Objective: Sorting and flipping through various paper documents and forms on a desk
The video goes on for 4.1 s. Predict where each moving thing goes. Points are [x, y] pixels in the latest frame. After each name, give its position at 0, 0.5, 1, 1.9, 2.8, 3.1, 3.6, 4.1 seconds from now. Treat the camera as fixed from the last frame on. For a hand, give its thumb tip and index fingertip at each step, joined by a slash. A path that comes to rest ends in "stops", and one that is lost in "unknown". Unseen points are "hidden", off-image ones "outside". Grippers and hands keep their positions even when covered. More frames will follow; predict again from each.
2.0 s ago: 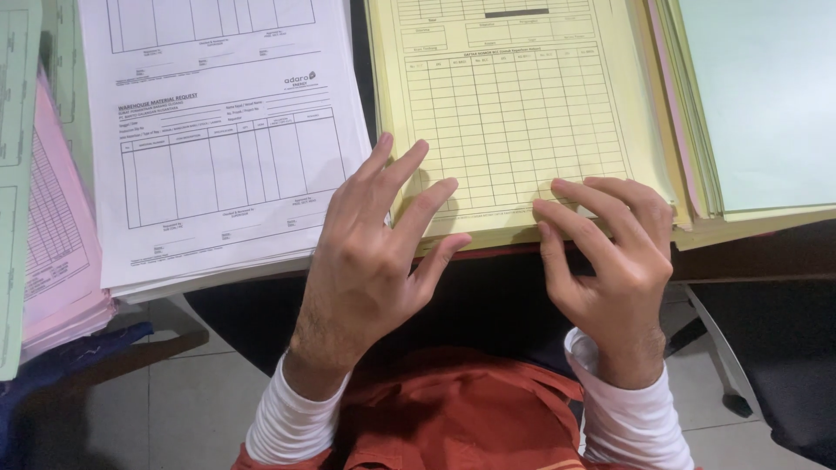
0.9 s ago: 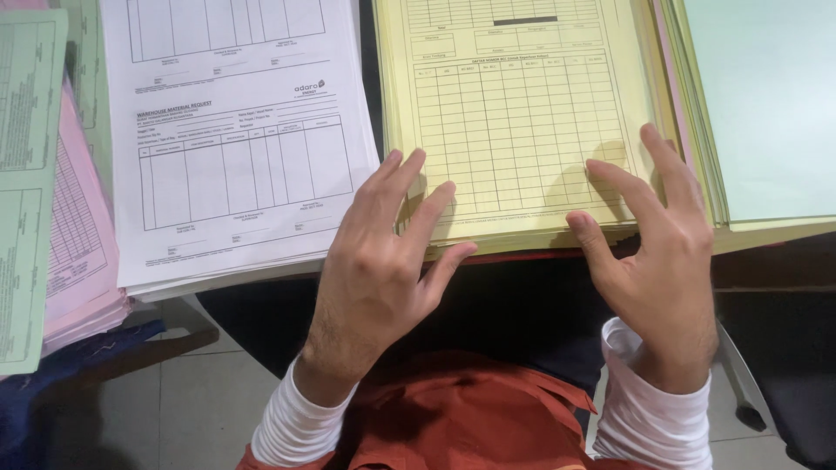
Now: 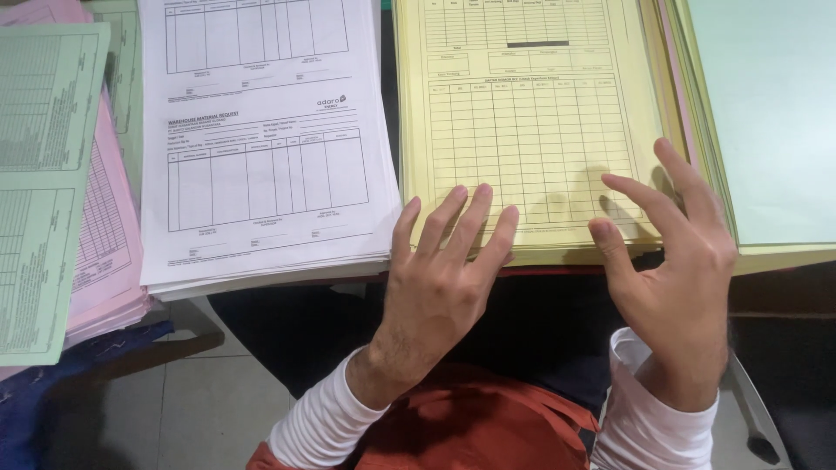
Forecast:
green docket form: [779, 104] [779, 104] [779, 104] [779, 104] outside outside outside outside
left hand: [508, 244]/[512, 211] [530, 257]/[523, 219] [524, 248]/[518, 215] stops
right hand: [597, 212]/[609, 179] [565, 217]/[577, 196] [527, 209]/[544, 194] [767, 199]/[773, 192] outside outside outside outside/[828, 202]

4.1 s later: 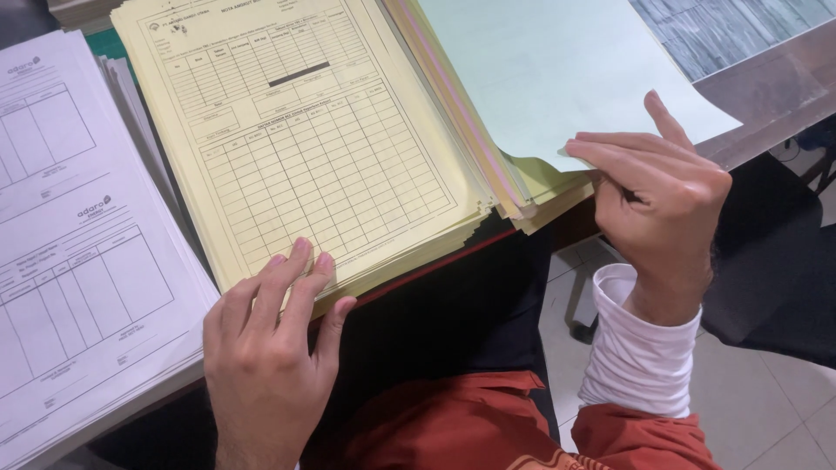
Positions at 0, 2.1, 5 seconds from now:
green docket form: [568, 59] [396, 129] outside
left hand: [347, 290]/[328, 267] outside/[297, 397] outside
right hand: [619, 161]/[569, 148] [607, 135]/[597, 138] unknown

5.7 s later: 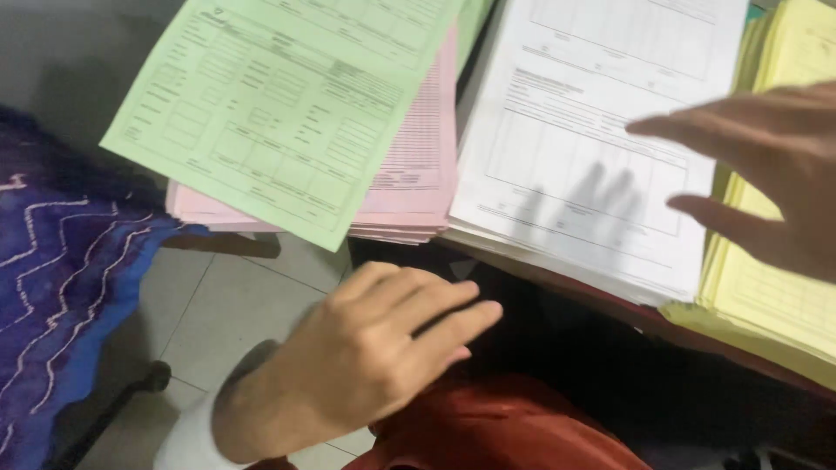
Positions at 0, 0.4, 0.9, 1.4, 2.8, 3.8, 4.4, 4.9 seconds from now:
white form with two tables: hidden outside outside outside [592, 116] [585, 95] stops
left hand: [472, 342]/[496, 308] [797, 447]/[821, 424] outside outside [566, 260]/[526, 156] [546, 235]/[539, 170] [662, 271]/[643, 238] [606, 250]/[602, 234]

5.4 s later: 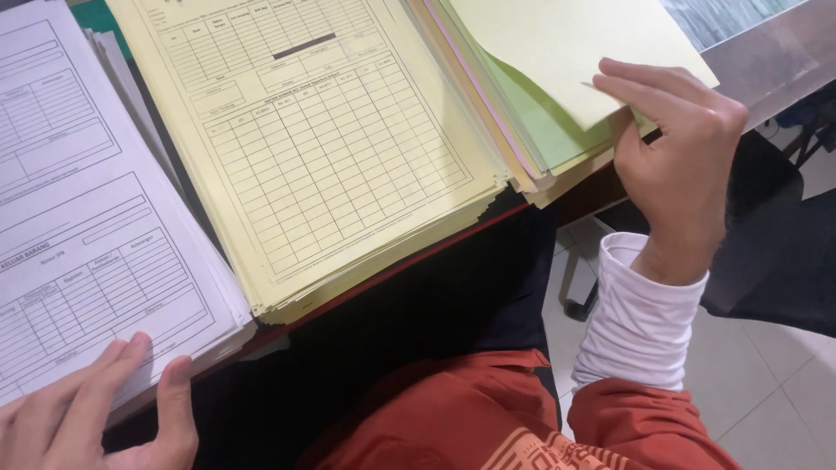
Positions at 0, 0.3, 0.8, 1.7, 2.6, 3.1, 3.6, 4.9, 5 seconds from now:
yellow lined report form: [581, 39] [566, 29] [460, 83] [285, 113] [304, 96] stops
green docket form: hidden [509, 40] [509, 40] [509, 40] [509, 40] [551, 36] [567, 39] [394, 107] [370, 157]
left hand: [171, 346]/[139, 344] [160, 343]/[135, 341] [346, 303]/[312, 285] [340, 278]/[305, 243] [406, 277]/[366, 220] [403, 275]/[368, 218] [406, 277]/[368, 219] [435, 291]/[431, 314] [384, 290]/[377, 365]
right hand: [618, 94]/[593, 73] [612, 64]/[635, 69] [584, 124]/[611, 97] [339, 230]/[337, 226] [540, 120]/[531, 92] [582, 107]/[566, 63] [646, 110]/[603, 49] [513, 222]/[501, 177] [496, 240]/[491, 194]

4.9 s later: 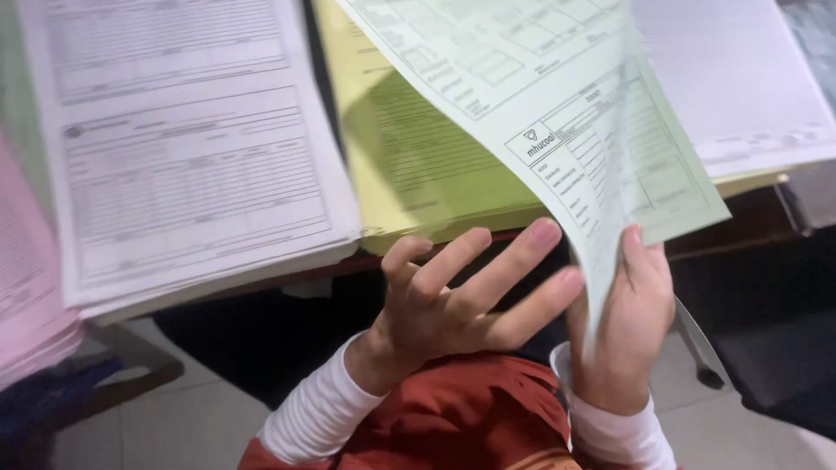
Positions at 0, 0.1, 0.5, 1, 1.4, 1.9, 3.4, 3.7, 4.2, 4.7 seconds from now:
green docket form: [562, 91] [522, 131] [393, 208] [107, 327] outside outside outside outside stops
left hand: [559, 264]/[563, 278] [513, 248]/[516, 302] [330, 312]/[354, 296] [45, 387]/[21, 390] outside outside outside outside outside [94, 333]/outside
right hand: [633, 229]/[628, 186] [612, 242]/[615, 199] [550, 297]/[637, 206] [392, 361]/[384, 320] [320, 235]/[295, 181] [2, 89]/outside unknown

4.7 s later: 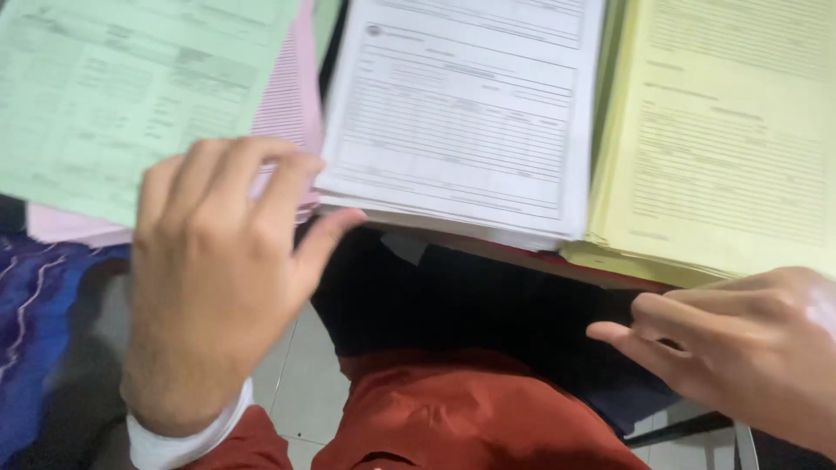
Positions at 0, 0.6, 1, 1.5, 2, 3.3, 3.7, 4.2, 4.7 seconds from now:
white dense grid sheet: hidden outside outside outside [570, 94] [434, 69] stops
left hand: [359, 218]/[307, 162] [722, 280]/[725, 227] [707, 270]/[707, 231] [753, 264]/[813, 241] [549, 229]/[553, 228] [528, 224]/[536, 218] [643, 270]/[649, 274] [635, 266]/[638, 272] [691, 304]/[732, 296]
right hand: [601, 331]/[693, 352] outside outside outside [689, 223]/[652, 223] unknown

